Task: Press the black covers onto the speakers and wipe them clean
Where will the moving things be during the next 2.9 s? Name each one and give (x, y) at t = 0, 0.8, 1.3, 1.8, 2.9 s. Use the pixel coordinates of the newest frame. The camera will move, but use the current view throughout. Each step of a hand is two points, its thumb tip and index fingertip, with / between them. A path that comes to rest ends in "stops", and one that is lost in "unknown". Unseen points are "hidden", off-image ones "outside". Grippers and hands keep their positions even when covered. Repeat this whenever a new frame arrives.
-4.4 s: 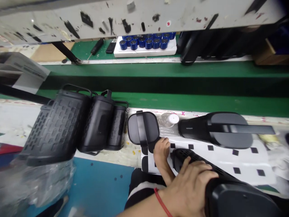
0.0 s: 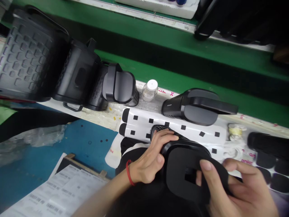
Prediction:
black speaker with patterned grille: (183, 154) (183, 155) (184, 156) (185, 162) (182, 160)
black cover with square cutout: (195, 175) (192, 171) (192, 169) (186, 170) (182, 164)
left hand: (166, 160)/(179, 138) (172, 163)/(180, 138) (180, 173)/(180, 138) (180, 166)/(180, 141) (176, 143)/(181, 136)
right hand: (201, 157)/(221, 168) (198, 157)/(216, 168) (198, 158)/(215, 168) (197, 161)/(205, 139) (206, 151)/(188, 135)

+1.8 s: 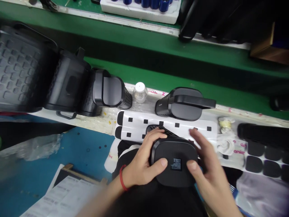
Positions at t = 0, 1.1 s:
left hand: (170, 161)/(168, 137) (165, 140)/(169, 133)
right hand: (185, 155)/(191, 134) (194, 145)/(178, 132)

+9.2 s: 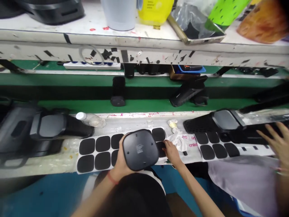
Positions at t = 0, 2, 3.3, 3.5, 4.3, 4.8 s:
black speaker with rounded square base: hidden (154, 165) (140, 151) (140, 151) stops
solid black cover pad: (161, 149) (190, 167) (156, 163) (156, 161) (153, 159) (153, 159)
right hand: (161, 145)/(162, 141) (186, 150)/(192, 149) (155, 146)/(166, 148) (154, 147)/(166, 149) (151, 143)/(162, 146) (151, 143)/(163, 146)

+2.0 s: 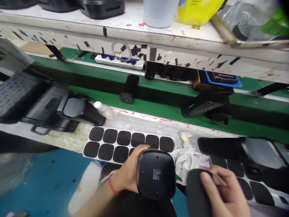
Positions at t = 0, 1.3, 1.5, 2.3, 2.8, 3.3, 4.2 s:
black speaker with rounded square base: (156, 174) (145, 154) (145, 154) (145, 152) (146, 152) (147, 153) (148, 155)
solid black cover pad: (200, 193) (160, 173) (159, 171) (157, 168) (157, 168) (154, 162) (149, 159)
left hand: (149, 199)/(147, 148) (134, 179)/(145, 144) (138, 176)/(146, 143) (140, 172)/(147, 143) (141, 170)/(147, 143) (142, 165)/(147, 142) (142, 169)/(141, 138)
right hand: (199, 171)/(206, 172) (162, 154)/(174, 161) (162, 155)/(174, 162) (158, 150)/(170, 157) (159, 150)/(172, 157) (158, 147)/(169, 154) (152, 160)/(186, 137)

